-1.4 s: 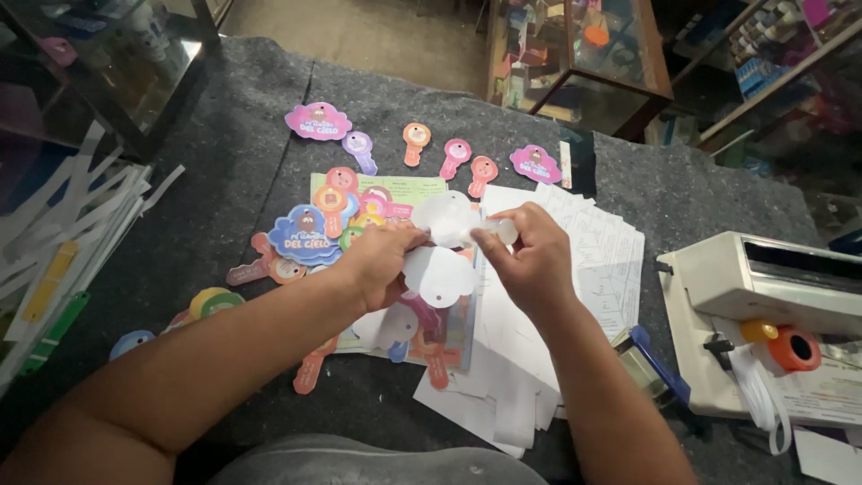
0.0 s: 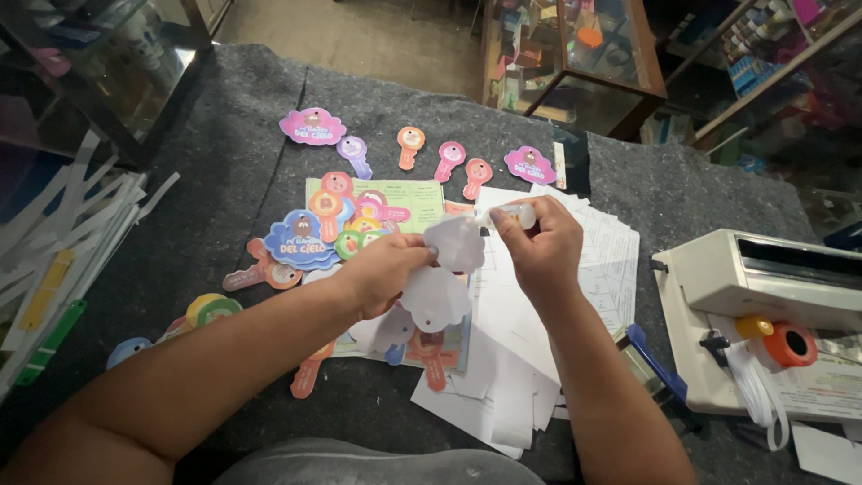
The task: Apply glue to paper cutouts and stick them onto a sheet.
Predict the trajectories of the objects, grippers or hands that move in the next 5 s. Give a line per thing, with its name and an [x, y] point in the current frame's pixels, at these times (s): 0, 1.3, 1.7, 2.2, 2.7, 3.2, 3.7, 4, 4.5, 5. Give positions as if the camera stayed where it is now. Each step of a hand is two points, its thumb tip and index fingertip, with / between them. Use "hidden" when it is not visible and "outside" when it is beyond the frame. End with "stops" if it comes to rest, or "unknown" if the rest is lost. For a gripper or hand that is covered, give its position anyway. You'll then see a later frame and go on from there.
small white glue bottle: [513, 216] [475, 234] [493, 229] [478, 237] [496, 220] [480, 233] [512, 220] [543, 185] [529, 207] [519, 217]
blue cloud paper cutout: [446, 271] [450, 281] [450, 272] [448, 274] [447, 272] [447, 273] [442, 257] [439, 241] [443, 234] [435, 247]
left hand: [439, 256]/[450, 252] [448, 269]/[457, 265] [438, 266]/[454, 256] [435, 263]/[450, 256] [443, 263]/[458, 253] [439, 264]/[458, 257] [424, 250]/[439, 241] [421, 236]/[432, 230] [409, 224]/[455, 199] [402, 196]/[452, 211]
right hand: [498, 208]/[509, 217] [453, 230]/[468, 226] [468, 225]/[484, 225] [454, 237]/[468, 233] [473, 220]/[486, 214] [456, 234]/[468, 225] [489, 219]/[502, 213] [542, 198]/[550, 186] [505, 216]/[515, 211] [492, 226]/[500, 215]

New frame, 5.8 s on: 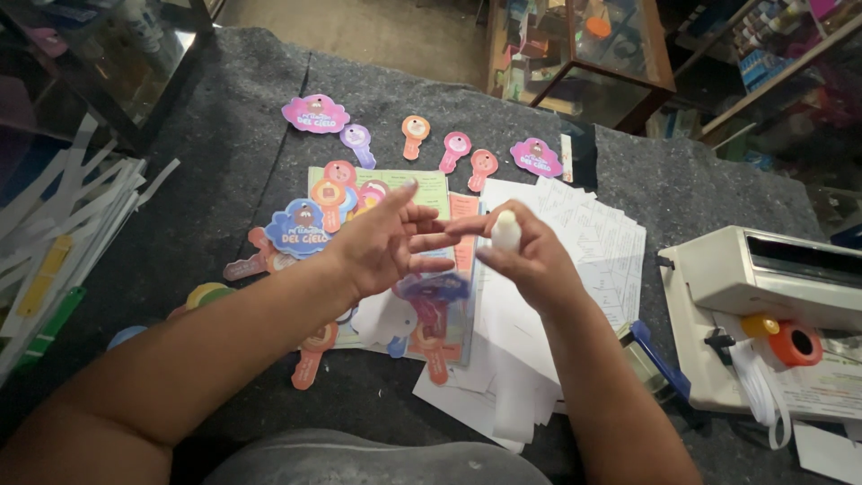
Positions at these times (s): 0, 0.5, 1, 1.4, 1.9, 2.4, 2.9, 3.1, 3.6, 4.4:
small white glue bottle: [505, 233] [511, 214] [507, 216] [511, 222] [502, 226] [502, 225] [503, 225] [504, 225] [501, 224] [515, 218]
blue cloud paper cutout: [434, 287] [455, 280] [447, 258] [454, 261] [453, 261] [453, 259] [455, 260] [455, 258] [447, 237] [454, 236]
left hand: [410, 180]/[433, 216] [465, 315]/[454, 238] [429, 263]/[436, 258] [442, 247]/[446, 243] [440, 234]/[444, 226] [443, 242]/[442, 238] [443, 241]/[443, 239] [444, 238]/[442, 237] [430, 222]/[433, 219] [434, 236]/[437, 237]
right hand: [467, 250]/[481, 233] [484, 229]/[494, 218] [480, 231]/[490, 219] [471, 248]/[486, 230] [465, 247]/[473, 228] [464, 241]/[473, 230] [471, 240]/[475, 232] [471, 238]/[475, 231] [470, 244]/[477, 227] [471, 229]/[486, 220]

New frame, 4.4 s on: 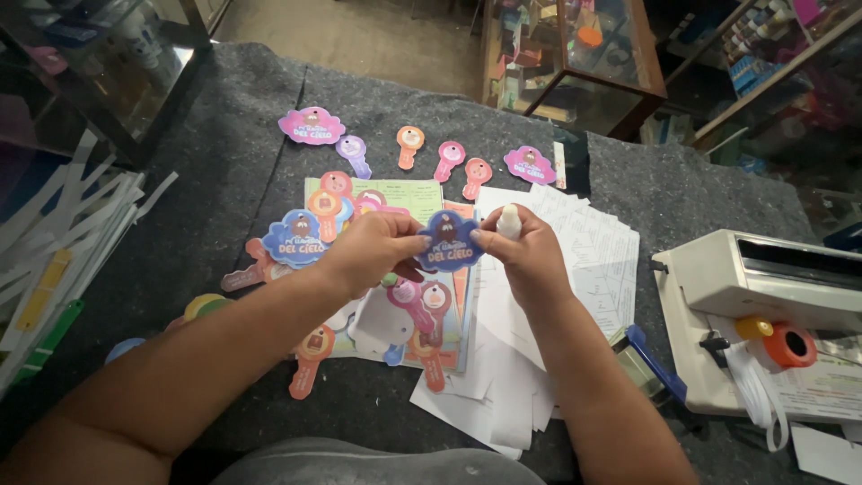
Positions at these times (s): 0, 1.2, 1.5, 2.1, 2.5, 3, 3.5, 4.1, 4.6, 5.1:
small white glue bottle: [509, 224] [525, 220] [520, 223] [525, 222] [528, 221] [524, 221] [525, 221] [514, 223] [506, 225] [515, 223]
blue cloud paper cutout: [448, 242] [469, 244] [462, 247] [431, 210] [375, 115] stops
blue cloud paper cutout: [296, 238] [296, 238] [296, 238] [296, 238] [296, 238] [296, 238] [278, 237] [365, 193] [443, 228] [441, 231]
left hand: [430, 243]/[433, 244] [440, 263]/[437, 251] [443, 265]/[440, 269] [409, 204]/[402, 210] [366, 106]/[359, 114] [342, 206]/[295, 178] [270, 223]/[265, 218] [332, 178]/[351, 163] [401, 223]/[421, 216] [414, 220]/[413, 220]
right hand: [466, 235]/[480, 226] [480, 225]/[499, 218] [475, 227]/[496, 221] [480, 224]/[501, 220] [485, 225]/[505, 223] [482, 227]/[502, 222] [483, 228]/[502, 222] [474, 231]/[491, 223] [467, 230]/[484, 225] [477, 226]/[492, 223]

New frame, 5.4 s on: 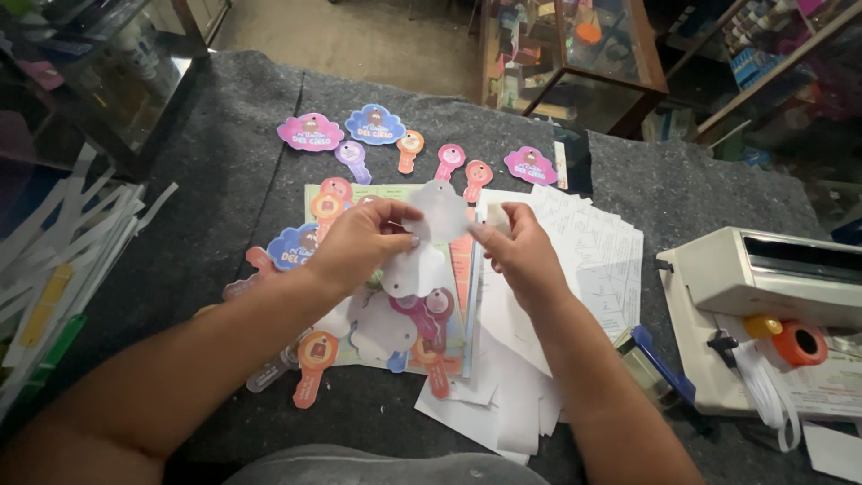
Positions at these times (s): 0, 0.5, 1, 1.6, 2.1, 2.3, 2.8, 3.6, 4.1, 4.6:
small white glue bottle: [497, 220] [481, 236] [478, 226] [477, 227] [459, 235] [470, 228] [490, 221] [489, 227] stops
blue cloud paper cutout: [428, 238] [425, 252] [429, 265] [430, 274] [427, 275] [428, 274] [433, 271] [432, 266] stops
left hand: [413, 251]/[419, 223] [418, 243]/[415, 207] [421, 255]/[432, 235] [427, 262]/[440, 233] [430, 262]/[441, 236] [432, 262]/[444, 236] [430, 264]/[438, 236] [419, 257]/[437, 230] [423, 252]/[434, 228] [424, 251]/[436, 227]
right hand: [474, 226]/[492, 216] [462, 247]/[480, 222] [463, 229]/[477, 213] [459, 225]/[472, 213] [441, 236]/[453, 218] [451, 231]/[463, 216] [479, 222]/[490, 210] [469, 226]/[479, 218] [471, 229]/[481, 220] [471, 235]/[480, 226]

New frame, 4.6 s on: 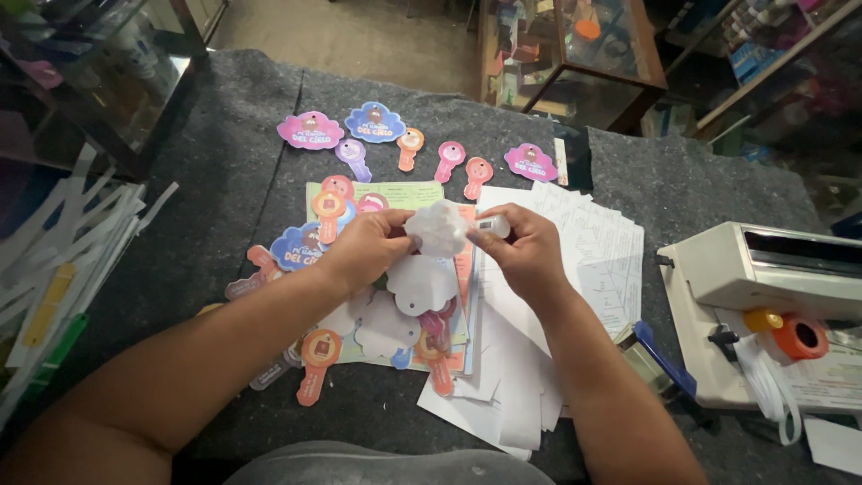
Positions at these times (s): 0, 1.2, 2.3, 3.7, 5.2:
small white glue bottle: [490, 228] [465, 238] [466, 235] [504, 203] [498, 220]
blue cloud paper cutout: [431, 256] [424, 250] [434, 268] [423, 266] [438, 237]
left hand: [424, 248]/[436, 224] [415, 237]/[430, 227] [425, 262]/[444, 241] [414, 242]/[434, 217] [415, 231]/[417, 222]
right hand: [471, 232]/[480, 222] [444, 238]/[454, 226] [445, 234]/[456, 216] [488, 224]/[500, 202] [465, 232]/[484, 219]

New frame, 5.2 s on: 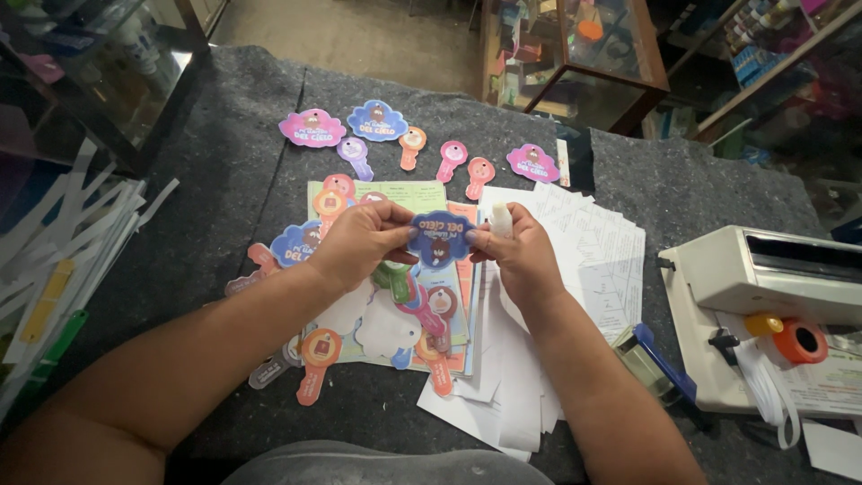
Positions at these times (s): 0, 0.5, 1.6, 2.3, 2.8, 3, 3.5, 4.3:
blue cloud paper cutout: [440, 238] [444, 231] [447, 251] [434, 230] [255, 156] stops
blue cloud paper cutout: [296, 245] [296, 245] [296, 245] [296, 245] [296, 245] [296, 245] [309, 253] [344, 181]
left hand: [417, 232]/[419, 223] [418, 227]/[422, 223] [435, 277]/[440, 258] [416, 232]/[414, 234] [253, 149]/[234, 152] [242, 152]/[203, 118] [324, 271]/[301, 229] [345, 185]/[343, 142]

